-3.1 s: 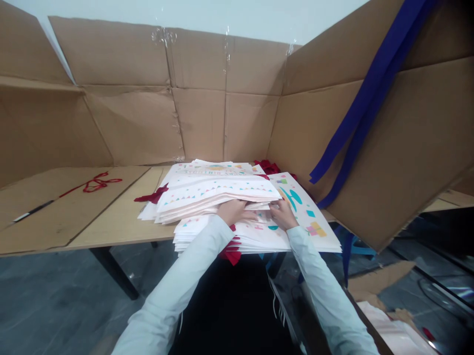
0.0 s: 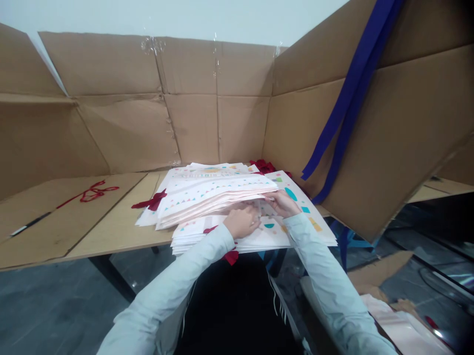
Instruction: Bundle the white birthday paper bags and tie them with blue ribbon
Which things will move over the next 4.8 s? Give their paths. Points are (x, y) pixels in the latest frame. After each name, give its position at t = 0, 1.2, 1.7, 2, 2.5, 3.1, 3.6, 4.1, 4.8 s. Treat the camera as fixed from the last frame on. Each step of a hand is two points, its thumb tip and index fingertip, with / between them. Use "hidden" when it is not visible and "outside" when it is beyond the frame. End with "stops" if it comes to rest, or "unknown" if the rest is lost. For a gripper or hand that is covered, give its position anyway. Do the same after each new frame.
left hand: (260, 221)/(258, 213) (245, 206)/(248, 200) (240, 201)/(245, 195) (242, 203)/(245, 199) (245, 205)/(245, 199) (244, 205)/(244, 196) stops
right hand: (262, 195)/(261, 187) (256, 200)/(256, 194) (255, 209)/(254, 197) (255, 201)/(255, 191) (255, 205)/(254, 194) (255, 207)/(253, 196) stops

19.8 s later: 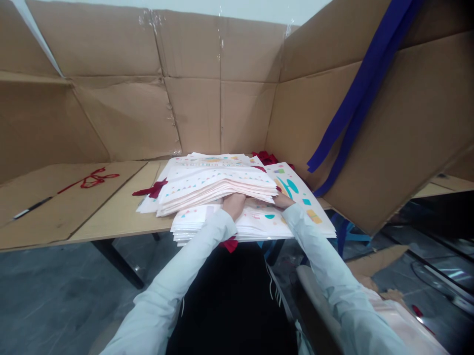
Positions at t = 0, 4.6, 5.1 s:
stack of white birthday paper bags with bunting print: (218, 184) (215, 182) (230, 155)
left hand: (246, 196)/(247, 195) (174, 183)/(178, 186) (180, 146)/(185, 149)
right hand: (258, 199)/(256, 189) (250, 179)/(249, 182) (275, 158)/(272, 160)

